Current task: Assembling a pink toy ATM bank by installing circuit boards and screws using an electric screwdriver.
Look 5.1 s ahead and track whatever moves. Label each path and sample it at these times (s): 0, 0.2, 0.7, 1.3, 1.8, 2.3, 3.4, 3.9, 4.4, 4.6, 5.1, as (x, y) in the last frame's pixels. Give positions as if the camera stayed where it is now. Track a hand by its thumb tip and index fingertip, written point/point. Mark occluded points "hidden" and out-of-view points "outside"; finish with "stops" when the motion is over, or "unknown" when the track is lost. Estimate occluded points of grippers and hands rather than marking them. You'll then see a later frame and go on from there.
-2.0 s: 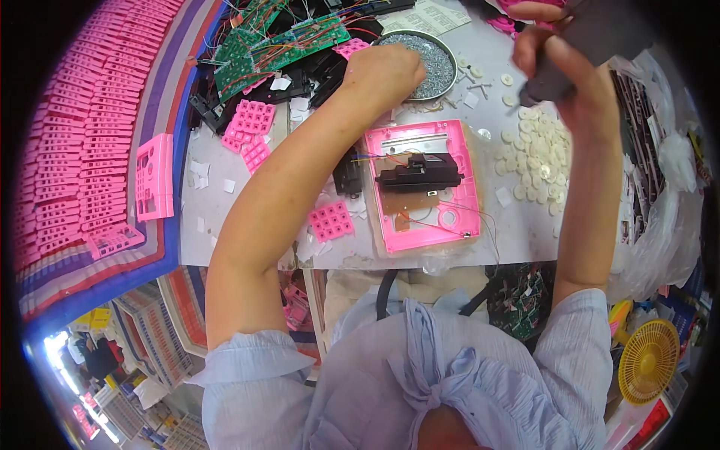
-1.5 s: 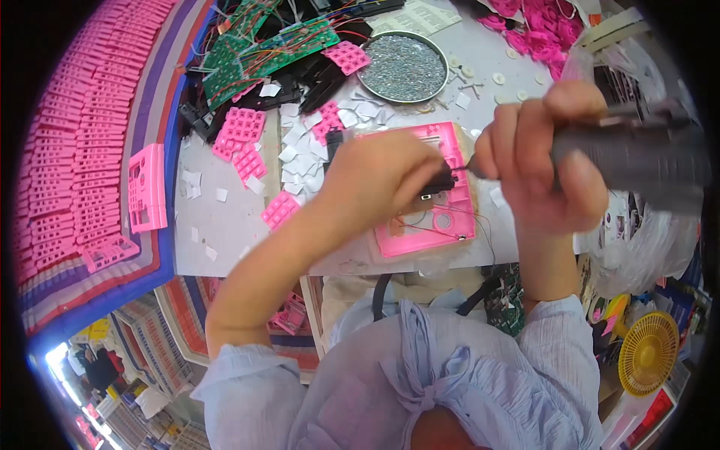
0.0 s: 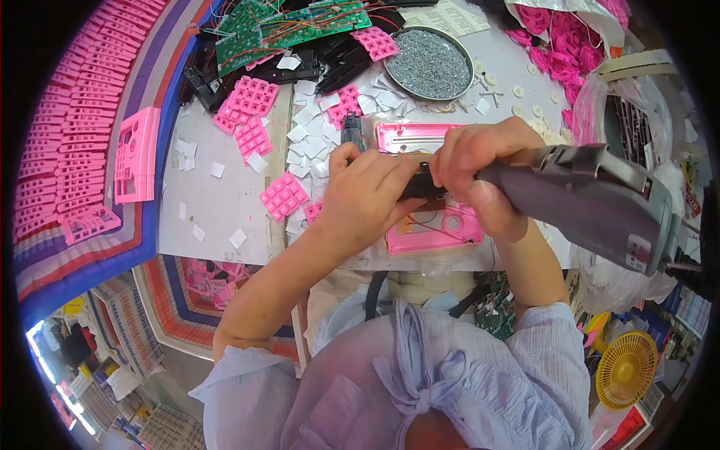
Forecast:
grey electric screwdriver: (576, 206) (569, 198) (582, 32) (609, 54) (625, 69) (563, 42) (543, 80) (549, 31) stops
pink toy panel with fitted circuit board: (432, 211) (432, 211) (432, 211) (432, 211) (432, 211) (432, 211) (432, 211) (450, 188) (232, 324) hidden hidden
black plastic roller mechanism: (420, 183) (418, 184) (434, 163) (423, 137) (420, 136) (420, 136) (438, 139) (421, 140) (229, 306) hidden hidden
dark pink round knob: hidden hidden hidden hidden hidden hidden hidden hidden (531, 57) (531, 90) (513, 108)
left hand: (415, 204)/(418, 165) (413, 203)/(420, 164) (408, 190)/(399, 146) (413, 193)/(408, 139) (423, 80)/(418, 75) (440, 83)/(429, 82) (441, 154)/(438, 129) (426, 157)/(433, 130) (234, 328)/(222, 288) (302, 292)/(304, 261) (383, 257)/(397, 239)
right hand: (446, 185)/(463, 155) (433, 184)/(454, 162) (462, 179)/(453, 143) (449, 158)/(451, 130) (603, 66)/(621, 51) (545, 47)/(531, 12) (468, 85)/(476, 68) (543, 32)/(505, 10) (533, 56)/(536, 57) (537, 89)/(538, 85) (525, 107)/(526, 103)

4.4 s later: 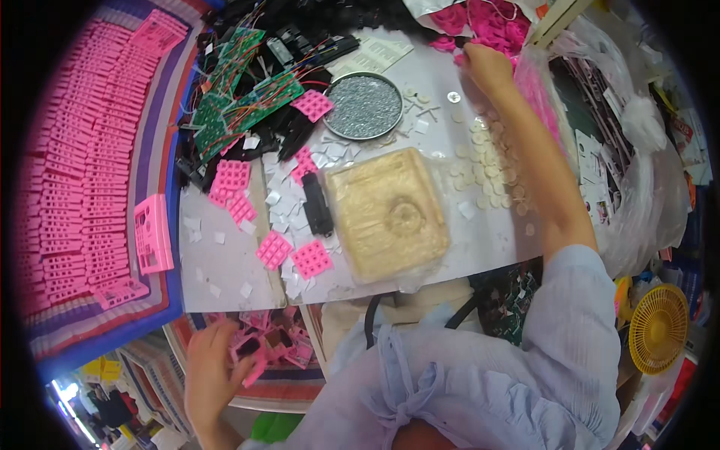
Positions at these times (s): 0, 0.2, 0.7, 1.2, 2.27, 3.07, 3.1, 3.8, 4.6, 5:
dark pink round knob: (461, 58) (468, 91) (456, 115) (407, 212) stops
pink toy front panel with keypad grid: hidden hidden hidden hidden (99, 244) (300, 193) (312, 192) (354, 186) (361, 197) (359, 202)
Hello Kitty printed face card: hidden hidden hidden hidden hidden (580, 123) (560, 139) (330, 208) (341, 223) (341, 227)
left hand: (252, 362)/(237, 330) (301, 324)/(297, 299) (357, 283)/(362, 265) (407, 267)/(408, 228) (125, 240)/(118, 218) (256, 224)/(260, 198) (261, 224)/(273, 197) (325, 228)/(259, 198) (352, 246)/(278, 186) (353, 246)/(280, 186)
right hand: (462, 57)/(467, 56) (472, 87)/(473, 83) (465, 110)/(467, 105) (414, 207)/(408, 198) (539, 167)/(539, 154) (604, 128)/(595, 117) (585, 141)/(577, 128) (382, 232)/(380, 182) (378, 262)/(378, 184) (376, 265)/(378, 191)

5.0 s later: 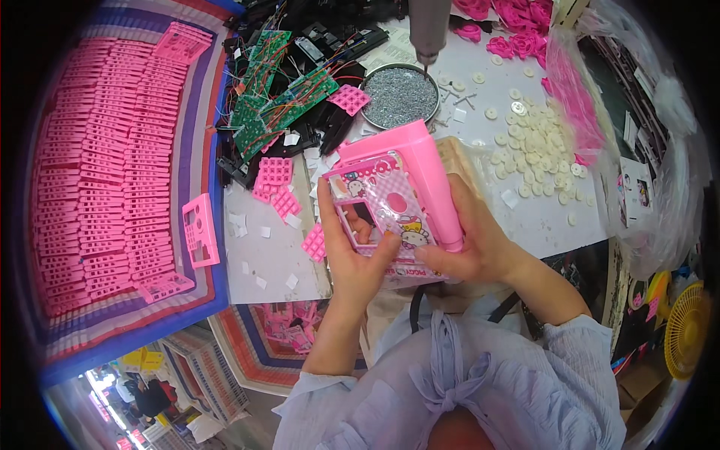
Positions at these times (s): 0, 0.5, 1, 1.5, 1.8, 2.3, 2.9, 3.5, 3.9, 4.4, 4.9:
pink toy front panel with keypad grid: (399, 193) (401, 194) (385, 199) (401, 183) (400, 168) (427, 200) (432, 199) (424, 204) stops
Hello Kitty printed face card: (382, 218) (400, 223) (389, 220) (402, 201) (407, 196) hidden hidden hidden hidden hidden hidden
small white plastic disc: hidden hidden hidden hidden hidden hidden (490, 113) (441, 220) (450, 205) stops
left hand: (396, 237)/(322, 180) (385, 218)/(327, 176) (314, 191)/(331, 180) (344, 204)/(358, 215) (337, 199)/(343, 182) (395, 268)/(403, 231) (427, 251)/(432, 221) (454, 234)/(444, 225) (427, 231)/(418, 214) (409, 186)/(402, 176) (393, 100)/(390, 104)
right hand: (418, 256)/(418, 182) (437, 252)/(417, 177) (451, 258)/(426, 195) (453, 248)/(437, 183) (462, 214)/(441, 171) (466, 206)/(446, 161) (499, 117)/(495, 104) (449, 217)/(448, 207) (459, 207)/(462, 197) (456, 204)/(457, 195) (467, 193)/(479, 180)

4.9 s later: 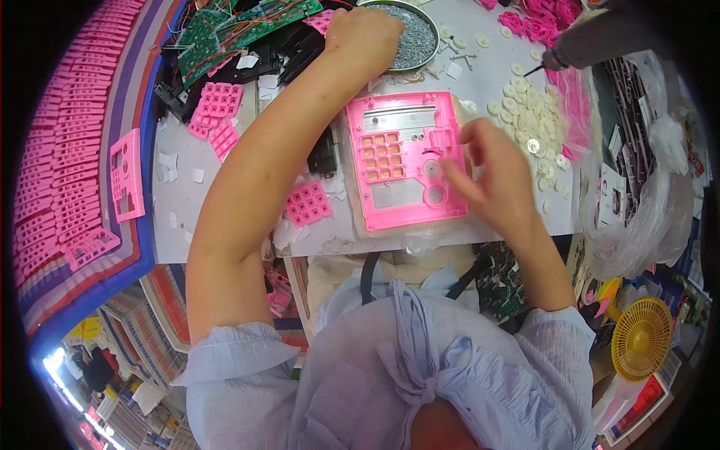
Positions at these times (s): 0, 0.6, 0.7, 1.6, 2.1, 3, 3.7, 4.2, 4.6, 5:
grey electric screwdriver: (605, 39) (524, 29) (554, 29) (629, 202) (629, 189) (616, 167) (613, 158) (553, 175) (577, 118) (612, 66)
pink toy front panel with keypad grid: (406, 161) (406, 161) (406, 161) (414, 146) (413, 147) (411, 147) (410, 147) (405, 144) (408, 150) (407, 158)
left hand: (382, 39)/(375, 42) (401, 39)/(392, 41) (400, 39)/(390, 42) (437, 197)/(436, 193) (432, 211)/(436, 177) (409, 208)/(430, 175) (408, 201)/(430, 173) (409, 200)/(423, 187) (405, 197)/(421, 180) (229, 103)/(212, 92)
right hand: (454, 155)/(472, 145) (527, 14)/outside (524, 32)/outside (552, 219)/(553, 149) (549, 191)/(554, 131) (515, 168)/(510, 120) (516, 156)/(513, 114) (436, 170)/(452, 153) (494, 140)/(484, 99) (554, 63)/(557, 31)

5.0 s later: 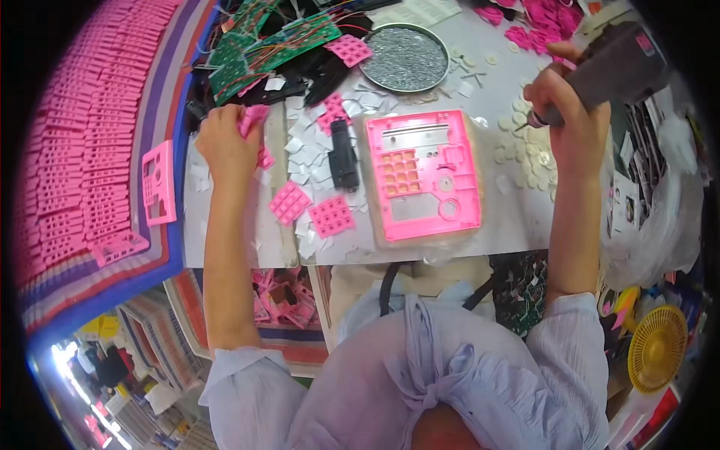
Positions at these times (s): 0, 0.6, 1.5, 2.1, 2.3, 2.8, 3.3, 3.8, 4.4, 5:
grey electric screwdriver: (608, 73) (591, 27) stops
pink rubber keypad: (252, 117) (410, 240) (400, 172) hidden hidden hidden (402, 175) stops
green and brown circuit board with wires: hidden (232, 66) (232, 66) (241, 46) (246, 32) (328, 133) (345, 198) (327, 175) (329, 174) (310, 181)
left hand: (259, 121)/(243, 111) (412, 241)/(401, 228) (325, 174)/(316, 151) (245, 64)/(223, 82) (235, 60)/(220, 60) (335, 150)/(332, 153) (337, 208)/(359, 172) (322, 182)/(340, 158) (312, 185)/(347, 163) (298, 196)/(324, 166)
right hand: (552, 77)/(554, 46) (435, 232)/(424, 200) (410, 184)/(405, 141) (404, 246)/(393, 171) (403, 246)/(392, 173) (382, 140)/(366, 115) (405, 172)/(388, 163) (456, 170)/(444, 147) (439, 170)/(424, 159) (451, 188)/(434, 174)

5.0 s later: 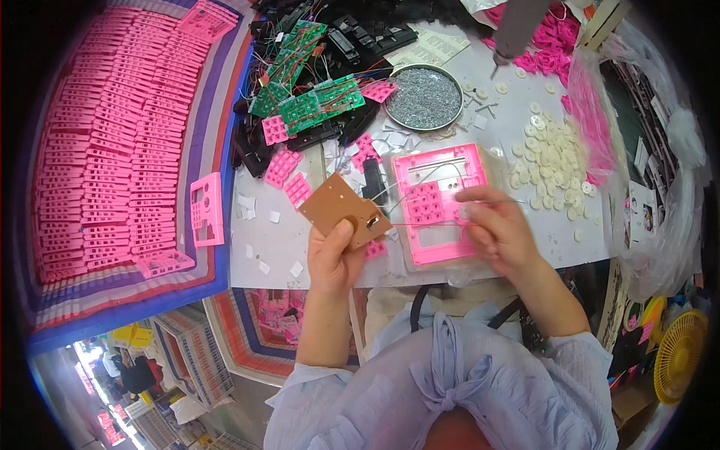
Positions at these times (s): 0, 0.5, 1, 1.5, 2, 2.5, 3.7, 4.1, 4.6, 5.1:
grey electric screwdriver: (520, 25) (520, 25) (520, 25) (520, 25) (520, 25) (520, 25) (520, 25) (520, 25) (530, 45) (544, 155)
green and brown circuit board with wires: (344, 213) (440, 267) (432, 279) (427, 205) (423, 202) (423, 204) (427, 202) stops
left hand: (335, 226)/(357, 199) (436, 285)/(449, 266) (438, 291)/(452, 265) (416, 293)/(420, 270) (420, 246)/(417, 222) (434, 257)/(431, 219) (413, 97)/(404, 99) (430, 215)/(428, 207) (431, 220)/(428, 216) (438, 226)/(431, 221)
right hand: (468, 214)/(453, 202) (533, 303)/(529, 231) (458, 278)/(434, 254) (436, 196)/(430, 178) (433, 193)/(429, 173) (442, 247)/(433, 205) (440, 247)/(431, 210) (451, 247)/(439, 213) (514, 44)/(513, 12) (459, 194)/(450, 155)

